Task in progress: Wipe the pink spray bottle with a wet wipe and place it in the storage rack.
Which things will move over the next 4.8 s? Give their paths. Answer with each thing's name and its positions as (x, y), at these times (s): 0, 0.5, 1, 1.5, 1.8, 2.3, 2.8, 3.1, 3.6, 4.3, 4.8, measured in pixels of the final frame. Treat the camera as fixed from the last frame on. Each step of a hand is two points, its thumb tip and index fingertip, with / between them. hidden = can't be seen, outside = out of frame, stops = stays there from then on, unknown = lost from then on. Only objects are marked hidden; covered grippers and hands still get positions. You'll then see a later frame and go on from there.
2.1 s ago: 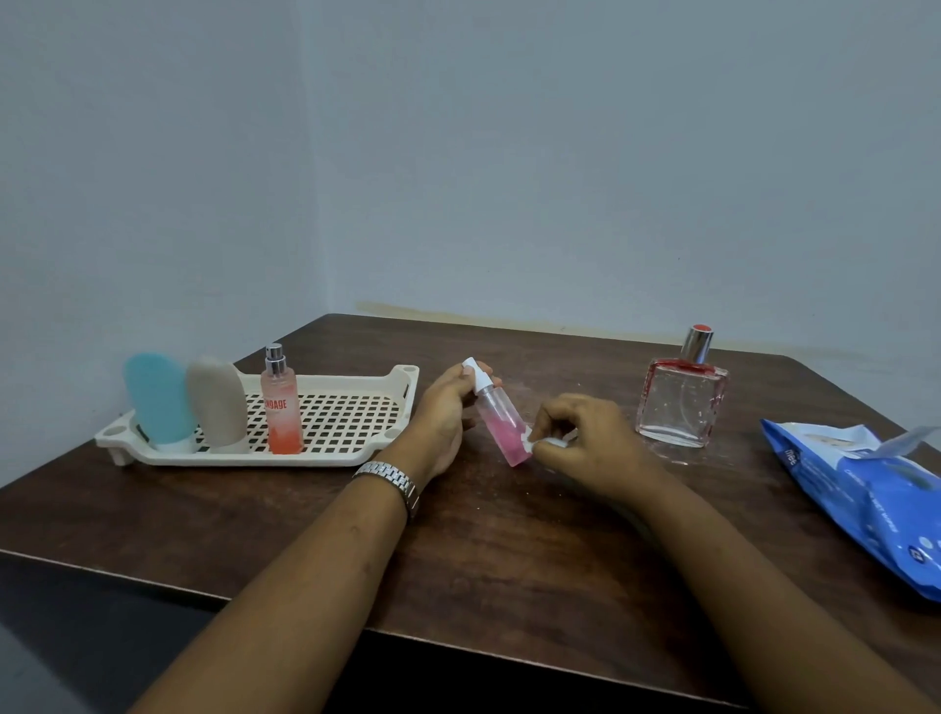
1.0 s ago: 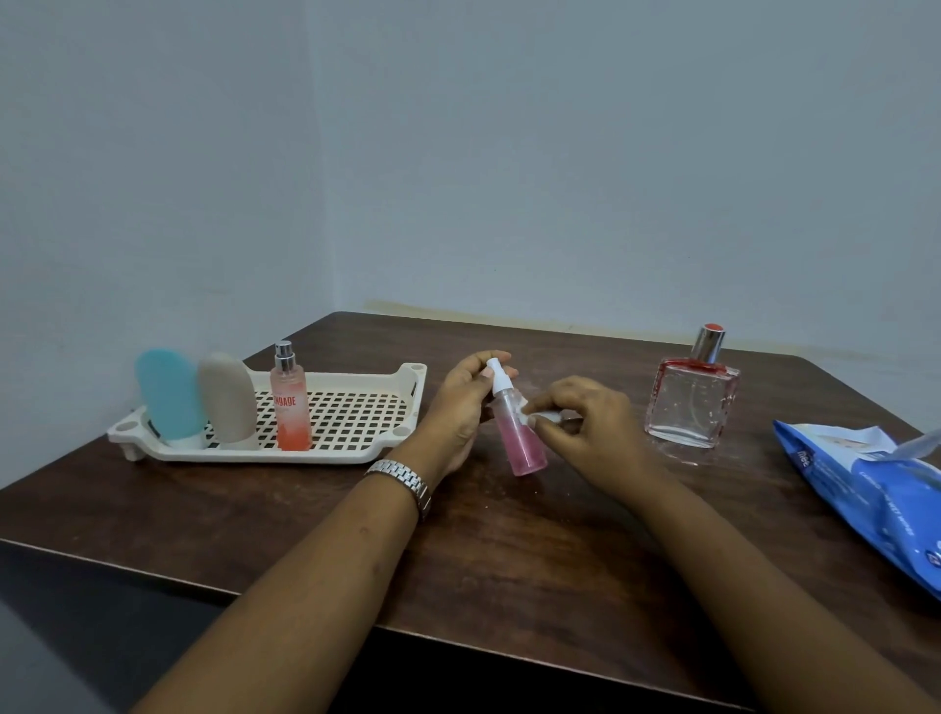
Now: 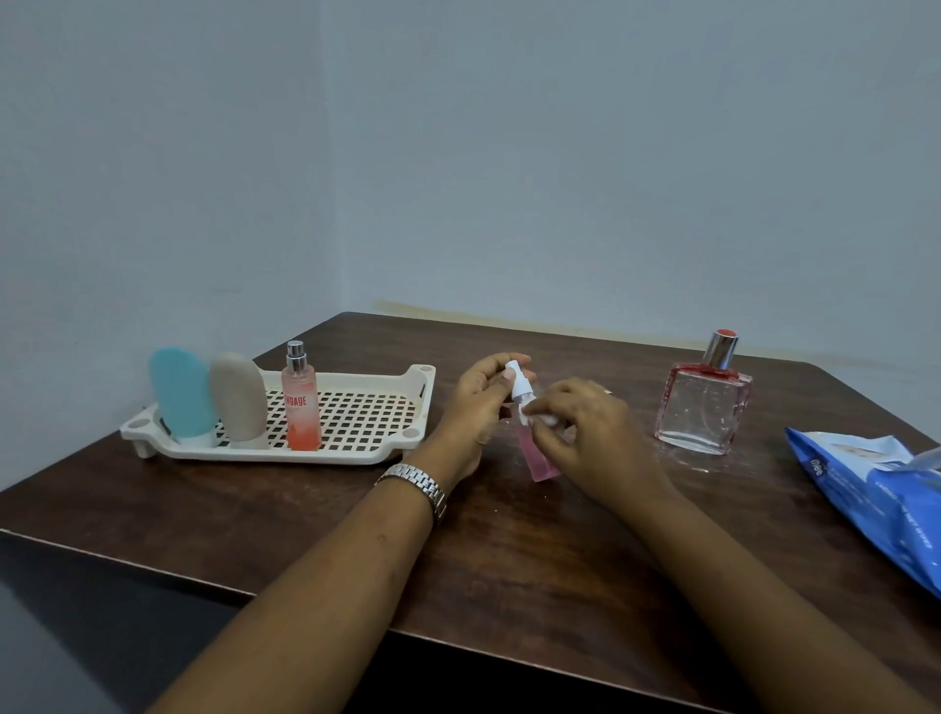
small white wet wipe: (534, 415) (546, 408) (525, 408) (535, 383) (562, 398) (556, 403) (540, 412) (538, 417) (540, 439) (540, 444) (546, 456)
left hand: (512, 370)/(532, 362) (511, 370)/(534, 359) (516, 371)/(540, 372) (530, 367)/(535, 361) (525, 367)/(530, 372) (524, 379)/(540, 374) (520, 376)/(534, 375) (515, 380)/(535, 374) (503, 384)/(528, 373) (494, 385)/(524, 372) (499, 387)/(516, 374)
right hand: (535, 420)/(525, 411) (544, 405)/(533, 391) (540, 418)/(524, 406) (548, 399)/(537, 401) (568, 394)/(550, 391) (560, 397)/(544, 393) (540, 414)/(529, 399) (541, 420)/(532, 410) (537, 444)/(526, 437) (541, 447)/(526, 445) (538, 460)/(526, 463)

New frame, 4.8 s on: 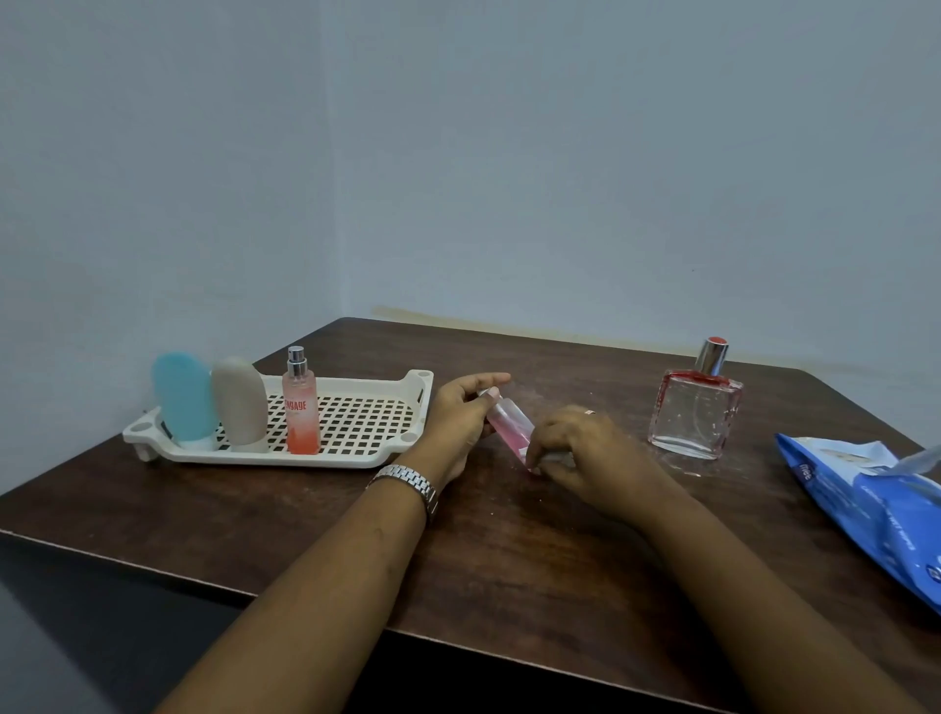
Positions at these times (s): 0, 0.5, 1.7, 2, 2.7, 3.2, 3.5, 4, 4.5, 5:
pink spray bottle with white nozzle: (510, 425) (511, 429) (513, 401) (514, 411) (516, 418) (540, 424) (530, 421) (518, 421) (523, 418) (535, 421)
small white wet wipe: (541, 458) (569, 444) (558, 427) (548, 420) (542, 441) (546, 406) (543, 420) (549, 452) (541, 436) (543, 409)
left hand: (496, 391)/(513, 378) (490, 397)/(507, 386) (484, 374)/(493, 361) (490, 375)/(504, 365) (498, 381)/(516, 373) (533, 378)/(559, 373) (520, 377)/(544, 370) (497, 384)/(527, 371) (521, 381)/(537, 373) (537, 382)/(556, 378)
right hand: (534, 462)/(521, 465) (553, 455)/(550, 441) (557, 417)/(561, 416) (549, 423)/(541, 408) (540, 443)/(533, 436) (550, 404)/(544, 388) (543, 423)/(544, 411) (550, 455)/(549, 448) (541, 437)/(535, 428) (545, 409)/(546, 402)

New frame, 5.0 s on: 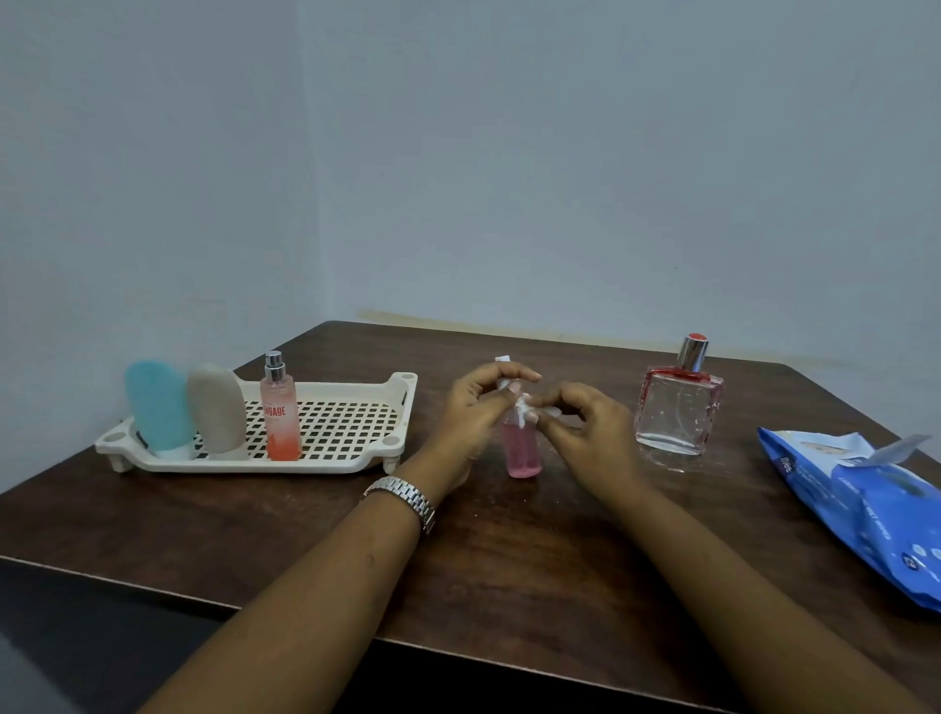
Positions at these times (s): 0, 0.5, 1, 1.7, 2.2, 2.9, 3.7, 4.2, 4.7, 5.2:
pink spray bottle with white nozzle: (518, 424) (496, 424) (502, 426) (531, 432) (534, 439) (500, 431) (513, 444) (506, 430) (511, 429) (503, 430)
small white wet wipe: (525, 412) (514, 448) (547, 439) (537, 417) (541, 412) (526, 460) (527, 421) (525, 451) (530, 427) (531, 457)
left hand: (519, 385)/(537, 381) (485, 384)/(503, 379) (482, 391)/(498, 383) (519, 402)/(524, 393) (532, 407)/(528, 395) (477, 414)/(479, 386) (523, 394)/(513, 395) (518, 391)/(505, 366) (518, 388)/(511, 365) (493, 384)/(500, 368)
right hand: (527, 412)/(528, 405) (510, 456)/(502, 445) (542, 444)/(531, 439) (541, 422)/(534, 411) (538, 411)/(535, 396) (527, 467)/(526, 464) (526, 416)/(523, 404) (523, 459)/(524, 454) (523, 425)/(519, 419) (527, 461)/(526, 453)

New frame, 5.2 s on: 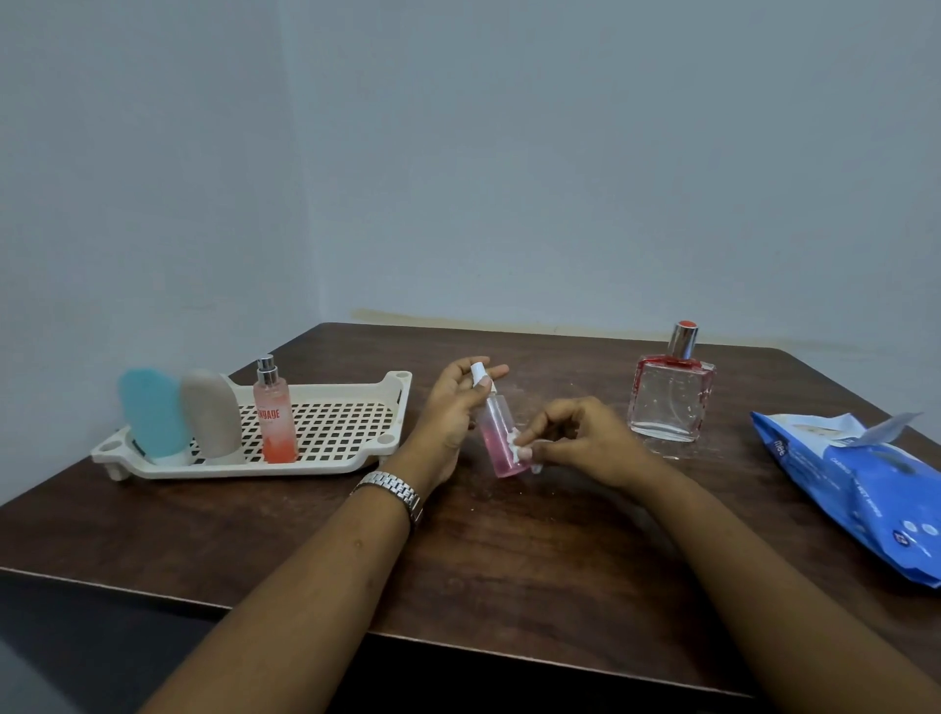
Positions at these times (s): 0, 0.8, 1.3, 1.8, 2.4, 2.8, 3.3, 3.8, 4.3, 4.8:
pink spray bottle with white nozzle: (497, 424) (500, 425) (483, 431) (494, 405) (537, 392) (531, 393) (535, 399) (535, 407) (536, 400) (519, 382)
small white wet wipe: (525, 449) (522, 420) (511, 475) (534, 410) (584, 378) (586, 381) (590, 379) (569, 388) (589, 385) (548, 351)
left hand: (486, 379)/(493, 363) (497, 382)/(514, 358) (472, 400)/(495, 371) (474, 362)/(475, 371) (535, 409)/(530, 401) (537, 409)/(514, 412) (538, 418)/(518, 400) (539, 422)/(512, 408) (536, 417)/(510, 402) (530, 401)/(506, 422)
right hand: (521, 453)/(520, 446) (516, 412)/(519, 402) (505, 476)/(507, 466) (529, 405)/(533, 398) (586, 366)/(585, 364) (556, 387)/(572, 362) (557, 394)/(575, 363) (562, 402)/(554, 367) (560, 397)/(573, 378) (569, 401)/(542, 356)

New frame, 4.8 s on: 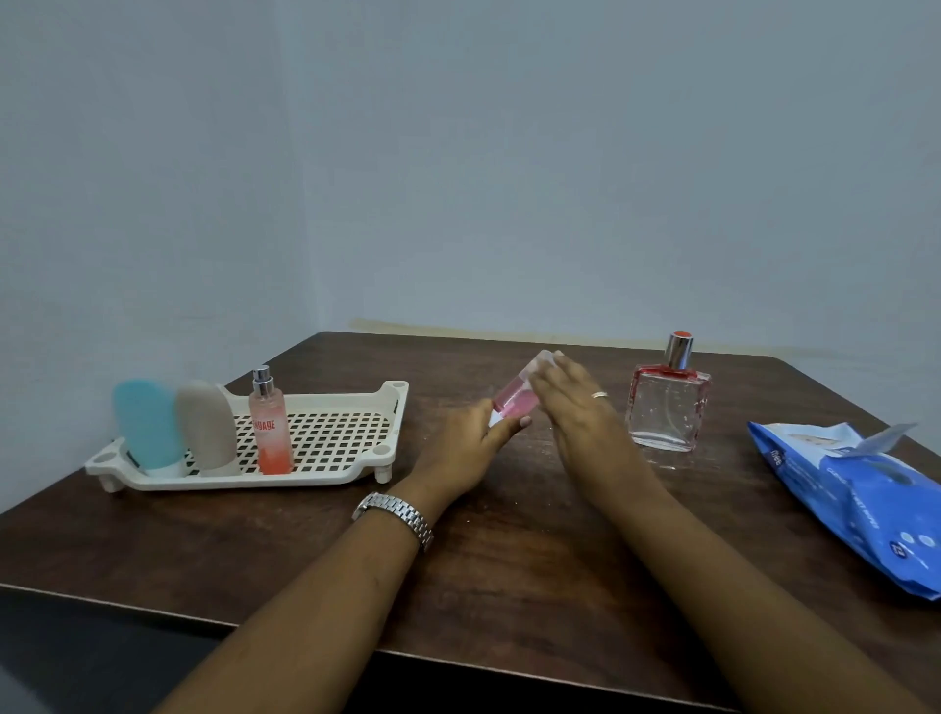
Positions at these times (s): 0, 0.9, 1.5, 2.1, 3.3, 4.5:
pink spray bottle with white nozzle: (516, 392) (525, 404) (518, 406) (531, 423) (514, 426) (497, 421)
small white wet wipe: (544, 361) (532, 387) (506, 399) (537, 376) (524, 411) (517, 446)
left hand: (527, 411)/(503, 431) (535, 421)/(516, 426) (528, 412)/(514, 370) (539, 395)/(532, 411) (544, 431)/(532, 391) (500, 388)/(489, 397)
right hand: (566, 410)/(538, 366) (561, 418)/(534, 383) (539, 412)/(518, 380) (537, 382)/(534, 348) (525, 416)/(523, 406) (518, 455)/(520, 451)

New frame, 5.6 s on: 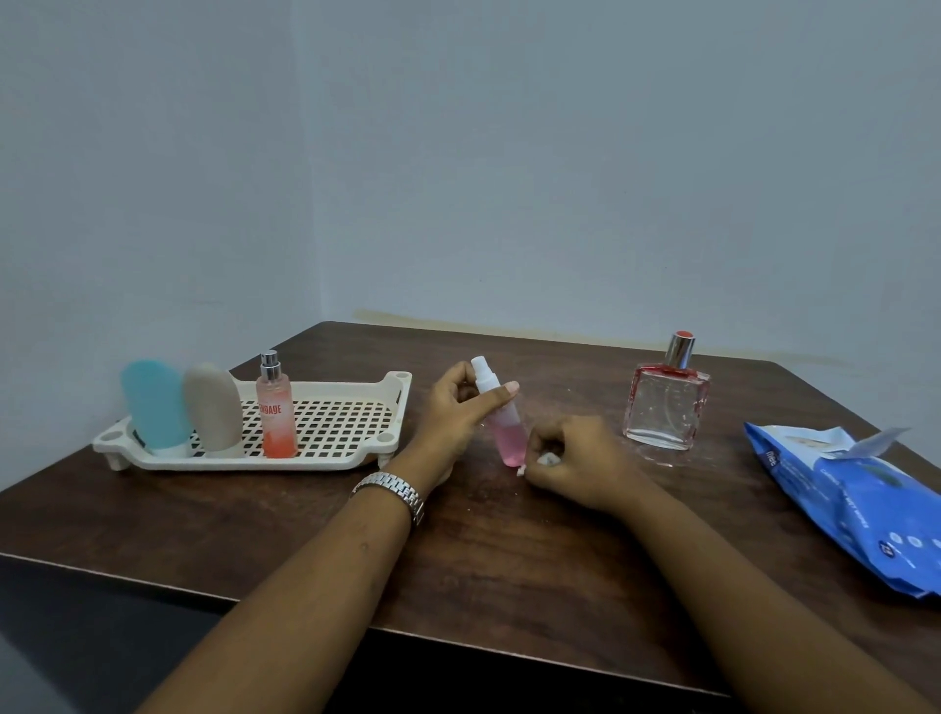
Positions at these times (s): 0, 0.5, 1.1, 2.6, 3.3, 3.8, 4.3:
pink spray bottle with white nozzle: (501, 414) (498, 423) (494, 422) (502, 417) (525, 425) (520, 425) (512, 426)
small white wet wipe: (538, 462) (512, 420) (534, 439) (526, 408) (542, 422) (551, 431) (532, 414)
left hand: (514, 386)/(496, 385) (517, 373)/(484, 398) (491, 373)/(478, 397) (516, 364)/(496, 395) (538, 394)/(537, 376) (529, 385)/(522, 391) (520, 378)/(507, 398)
right hand: (526, 468)/(528, 469) (515, 429)/(508, 421) (526, 455)/(520, 449) (523, 409)/(516, 401) (532, 394)/(513, 383) (554, 424)/(529, 424) (519, 419)/(517, 395)

